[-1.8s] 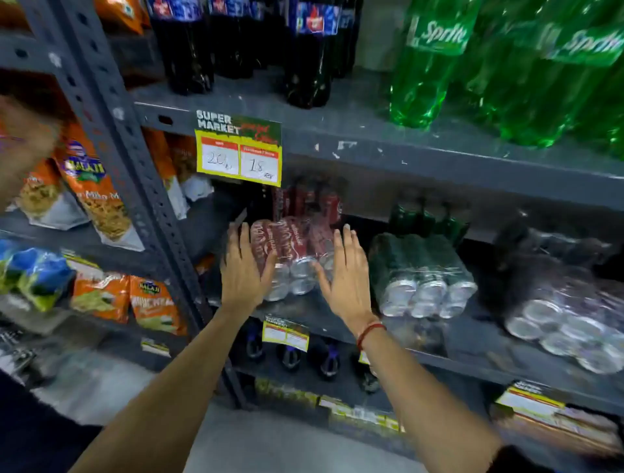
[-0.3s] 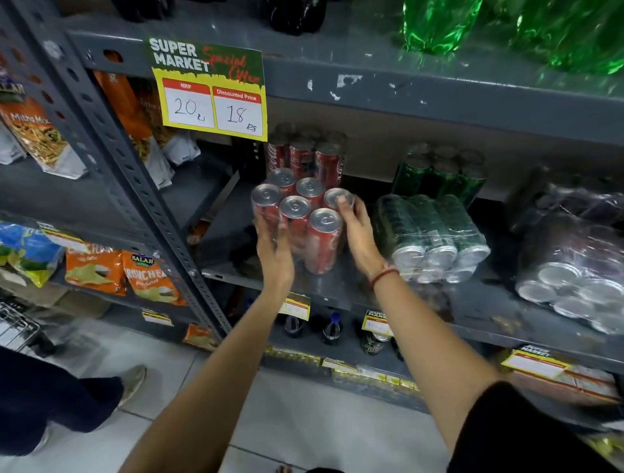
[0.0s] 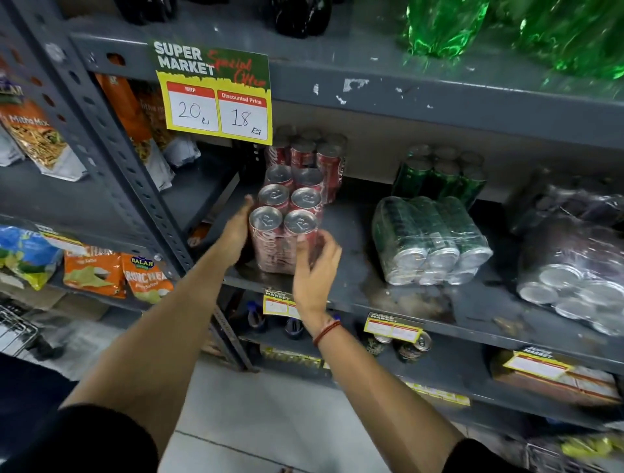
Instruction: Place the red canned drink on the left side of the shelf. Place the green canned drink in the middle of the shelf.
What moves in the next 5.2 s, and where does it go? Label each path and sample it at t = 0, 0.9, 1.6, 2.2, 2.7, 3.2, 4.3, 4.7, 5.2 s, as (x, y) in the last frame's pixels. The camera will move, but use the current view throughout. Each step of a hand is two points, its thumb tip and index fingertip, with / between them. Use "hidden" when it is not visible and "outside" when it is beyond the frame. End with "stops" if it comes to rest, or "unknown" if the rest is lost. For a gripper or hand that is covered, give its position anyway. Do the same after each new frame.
red Coca-Cola can six-pack: (287, 216) (292, 215) (268, 222) stops
green can six-pack: (429, 240) (429, 240) (429, 240) (439, 243) (442, 245) (448, 247) (438, 242) (441, 241) (428, 239)
left hand: (253, 195)/(270, 209) (260, 201)/(270, 208) (333, 159)/(324, 151) (427, 239)/(403, 219) (414, 267)/(394, 226) (463, 267)/(436, 248) (441, 265)/(412, 253) (413, 222)/(401, 224) (539, 225)/(528, 193)
right hand: (299, 241)/(313, 233) (319, 214)/(334, 198) (432, 191)/(443, 193) (472, 242)/(467, 252) (456, 287)/(477, 265) (507, 216)/(487, 218) (487, 226)/(482, 216) (479, 260)/(496, 240) outside

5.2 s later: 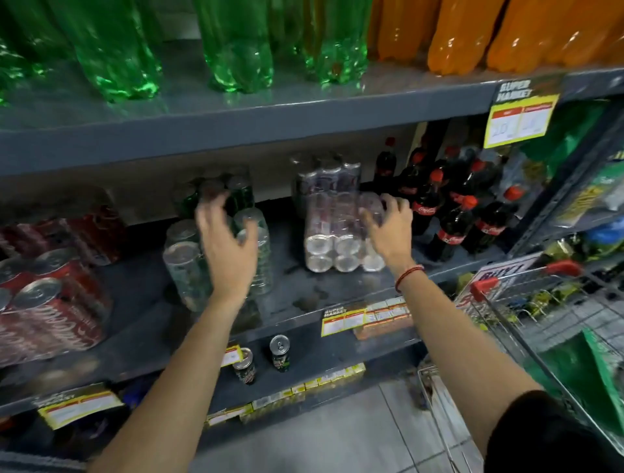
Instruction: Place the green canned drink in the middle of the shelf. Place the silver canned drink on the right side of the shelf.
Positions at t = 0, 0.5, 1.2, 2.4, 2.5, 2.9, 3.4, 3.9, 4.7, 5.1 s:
silver Diet Coke can six-pack: (343, 232) (345, 230) (348, 237) (362, 234) (362, 233) (353, 226) (356, 224) (356, 227) (363, 246) (366, 246)
left hand: (246, 218)/(228, 195) (329, 234)/(320, 236) (314, 261)/(291, 243) (386, 278)/(357, 253) (390, 273)/(358, 250) (374, 263)/(329, 235) (346, 265)/(315, 241) (350, 275)/(321, 248) (348, 296)/(327, 271) (348, 294)/(326, 274)
right hand: (363, 211)/(384, 200) (370, 231)/(381, 238) (410, 218)/(405, 221) (387, 184)/(383, 187) (377, 177)/(365, 188) (378, 198)/(387, 193) (394, 234)/(402, 222) (376, 263)/(390, 233) (389, 288)/(398, 255) (389, 288)/(400, 256)

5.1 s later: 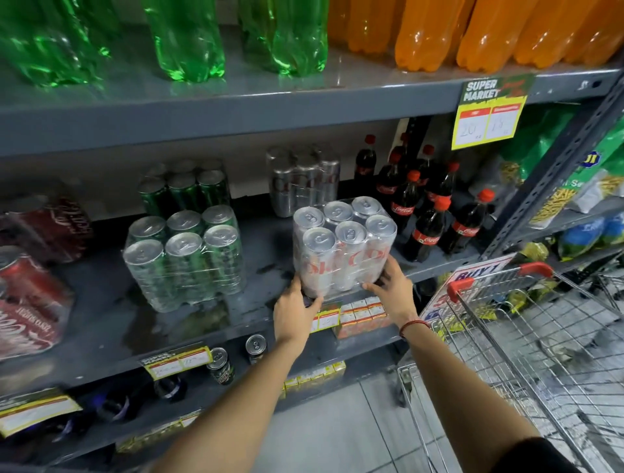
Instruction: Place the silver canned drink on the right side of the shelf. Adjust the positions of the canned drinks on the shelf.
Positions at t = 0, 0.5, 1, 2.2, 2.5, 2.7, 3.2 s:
red Coca-Cola can six-pack: (27, 302) (27, 302) (27, 302) (27, 302) (27, 302) outside outside
green can six-pack: (185, 257) (185, 257) (197, 261) (199, 281) stops
left hand: (321, 295)/(300, 274) (169, 300)/(144, 298) (177, 322)/(151, 289) (23, 349)/(12, 339) outside outside outside
right hand: (363, 288)/(376, 256) (270, 290)/(275, 279) (227, 299)/(248, 261) (169, 341)/(184, 330) (27, 350)/(73, 310) outside/(46, 309) (16, 383)/(42, 327)

